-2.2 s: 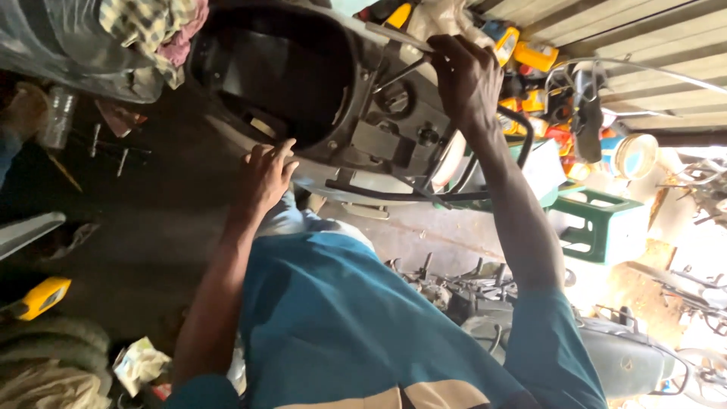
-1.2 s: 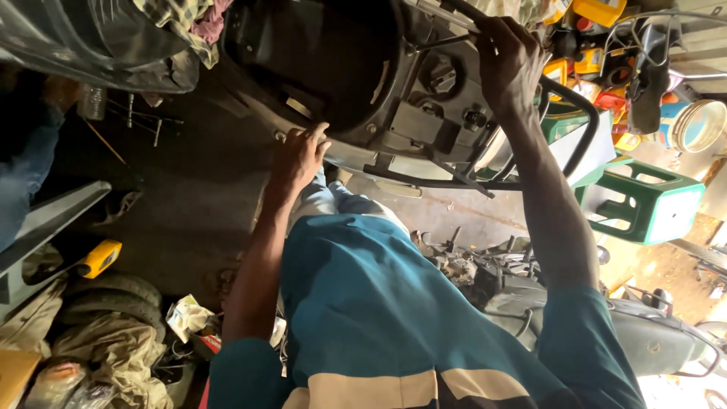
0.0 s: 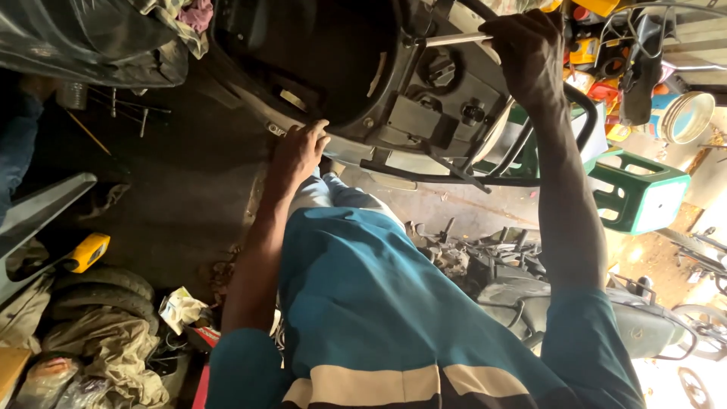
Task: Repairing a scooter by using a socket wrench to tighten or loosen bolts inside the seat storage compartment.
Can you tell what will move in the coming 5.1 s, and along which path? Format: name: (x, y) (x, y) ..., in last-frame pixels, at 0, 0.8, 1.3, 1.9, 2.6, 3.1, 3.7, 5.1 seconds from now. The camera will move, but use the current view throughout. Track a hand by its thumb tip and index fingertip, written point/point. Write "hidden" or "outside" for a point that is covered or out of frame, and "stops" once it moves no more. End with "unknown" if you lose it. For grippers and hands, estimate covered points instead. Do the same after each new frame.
metal T-handle socket wrench: (466, 38) (469, 39) (476, 50) (467, 39) (447, 48) (430, 33) (440, 42) (431, 44)
left hand: (328, 138)/(326, 122) (330, 137)/(328, 122) (462, 78)/(459, 37) (457, 42)/(453, 29) (447, 55)/(441, 50) (444, 57)/(439, 49) (443, 52)/(437, 44) (429, 47)/(421, 36)
right hand: (497, 41)/(489, 33) (498, 41)/(494, 34) (484, 30)/(478, 29) (497, 59)/(494, 53) (486, 16)/outside (455, 49)/(431, 39) (433, 68)/(454, 46) (463, 30)/(473, 15)

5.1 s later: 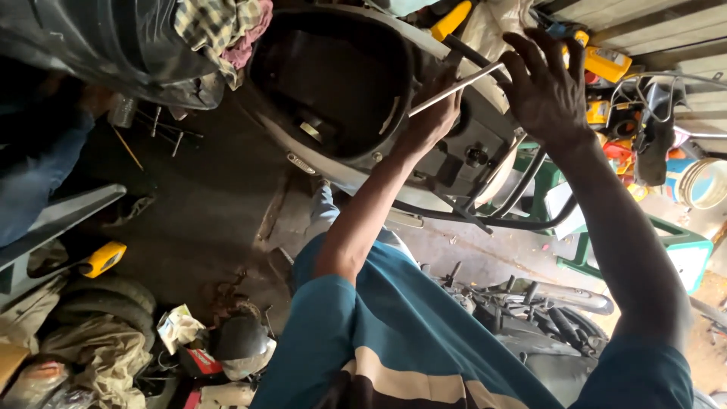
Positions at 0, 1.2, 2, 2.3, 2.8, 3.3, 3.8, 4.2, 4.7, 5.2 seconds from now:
metal T-handle socket wrench: (466, 82) (470, 82) (438, 108) (445, 81) (442, 50) (445, 76) (447, 62) (449, 77) (436, 80) (445, 80)
left hand: (461, 83)/(455, 72) (458, 83)/(455, 72) (457, 91)/(454, 70) (457, 80)/(454, 58) (419, 77)/(407, 58) (440, 82)/(439, 74) (438, 82)/(443, 61) (449, 91)/(449, 87) (427, 87)/(429, 83) (438, 82)/(432, 68)
right hand: (499, 74)/(511, 62) (506, 89)/(485, 36) (442, 113)/(415, 101) (455, 74)/(442, 51) (450, 52)/(440, 39) (442, 88)/(399, 87) (444, 70)/(450, 54) (446, 88)/(445, 97) (465, 47)/(442, 68) (454, 85)/(471, 45)

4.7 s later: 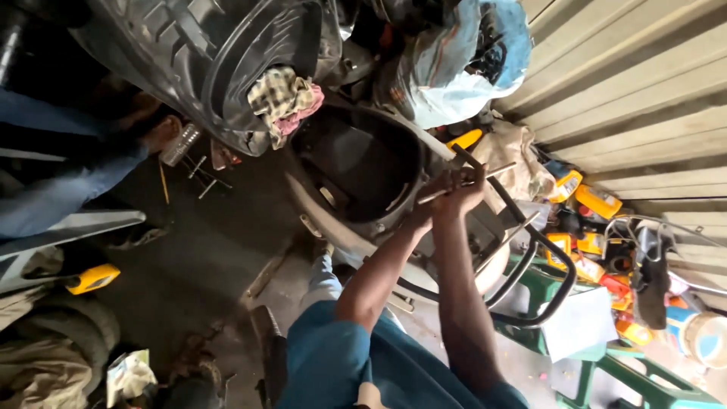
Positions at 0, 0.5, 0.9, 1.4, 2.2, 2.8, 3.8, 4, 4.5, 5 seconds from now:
metal T-handle socket wrench: (463, 185) (473, 187) (465, 193) (473, 178) (465, 183) (464, 184) (458, 178) (479, 181) (477, 188) (460, 184)
left hand: (454, 189)/(457, 186) (464, 188)/(461, 176) (465, 195)/(462, 189) (458, 186)/(456, 170) (460, 184)/(456, 176) (455, 184)/(455, 174) (463, 190)/(460, 173) (459, 183)/(456, 178) (458, 189)/(457, 178) (460, 188)/(460, 186)
right hand: (491, 167)/(471, 177) (483, 190)/(502, 166) (470, 196)/(465, 182) (499, 183)/(492, 162) (481, 195)/(483, 172) (482, 169)/(474, 169) (465, 193)/(463, 172) (473, 187)/(472, 170) (474, 203)/(464, 189) (461, 176)/(462, 172)

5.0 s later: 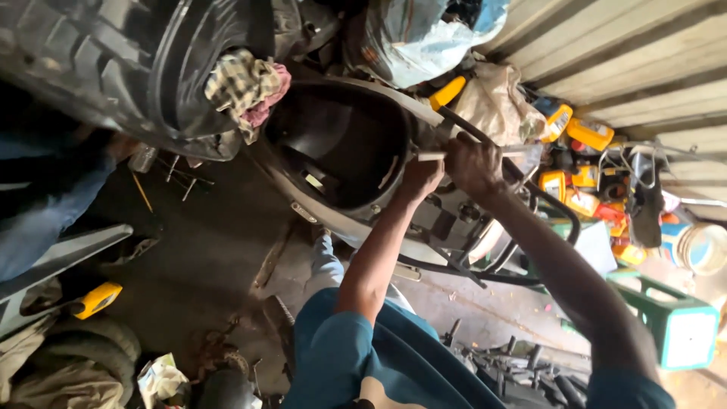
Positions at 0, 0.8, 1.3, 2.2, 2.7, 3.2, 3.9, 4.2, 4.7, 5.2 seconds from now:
metal T-handle socket wrench: (445, 156) (440, 149) (455, 152) (464, 136) (460, 151) (464, 150) (460, 156) (456, 154) (459, 148) (466, 146)
left hand: (446, 158)/(446, 156) (442, 159)/(440, 148) (425, 152)/(423, 144) (446, 153)/(443, 141) (451, 152)/(446, 140) (339, 180)/(338, 176) (304, 214)/(298, 211) (344, 206)/(339, 202) (387, 212)/(389, 204) (382, 207)/(384, 200)
right hand: (443, 150)/(445, 145) (444, 149)/(449, 167) (484, 123)/(468, 136) (480, 122)/(467, 128) (494, 119)/(478, 124) (509, 123)/(491, 126) (490, 138)/(484, 141) (482, 131)/(483, 133) (485, 130)/(501, 114) (496, 128)/(501, 123)

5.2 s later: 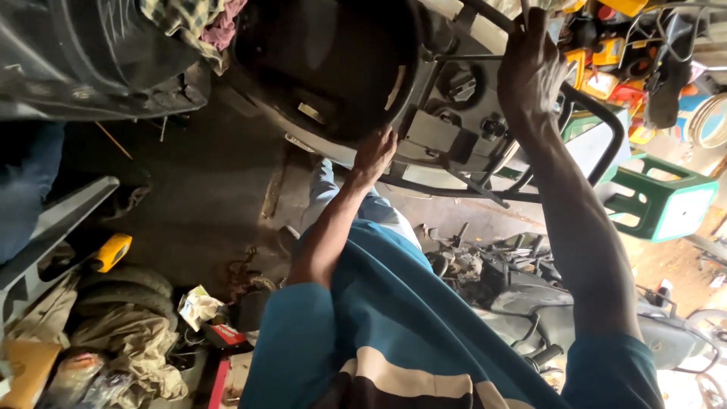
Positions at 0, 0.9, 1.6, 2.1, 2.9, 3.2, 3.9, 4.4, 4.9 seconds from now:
metal T-handle socket wrench: (483, 58) (453, 72) (465, 63) (469, 57) (475, 62) (468, 63) (523, 86) (539, 183) (501, 165)
left hand: (388, 143)/(390, 135) (384, 144)/(382, 138) (387, 139)/(391, 128) (387, 138)/(387, 129) (386, 137)/(388, 132) (385, 134)/(385, 129) (403, 106)/(402, 97) (413, 78)/(414, 73) (417, 75)/(424, 64)
right hand: (522, 26)/(529, 18) (445, 113)/(424, 83) (463, 75)/(477, 68) (486, 62)/(482, 55) (498, 72)/(490, 74) (491, 79)/(488, 78) (597, 107)/(601, 99) (583, 240)/(588, 234) (538, 210)/(543, 206)

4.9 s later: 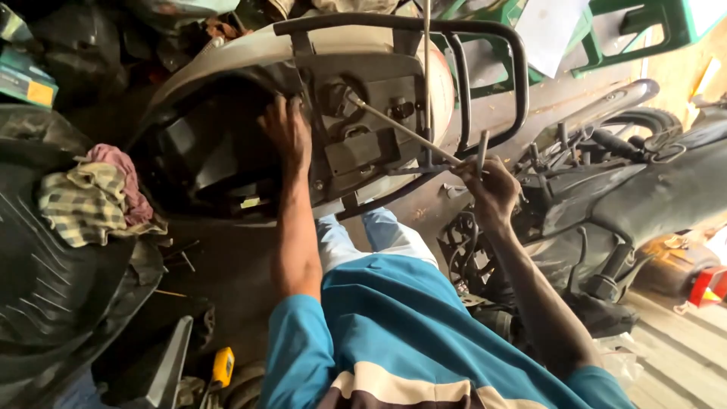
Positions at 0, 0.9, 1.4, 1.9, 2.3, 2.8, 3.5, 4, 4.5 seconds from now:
metal T-handle socket wrench: (420, 141) (418, 115) stops
right hand: (464, 173)/(465, 166) (428, 179)/(418, 171) (420, 183)/(414, 170) (337, 204)/(325, 183) (350, 220)/(324, 182) (349, 217)/(325, 189) (345, 213)/(327, 197) (326, 205)/(315, 195) (373, 153)/(368, 136)

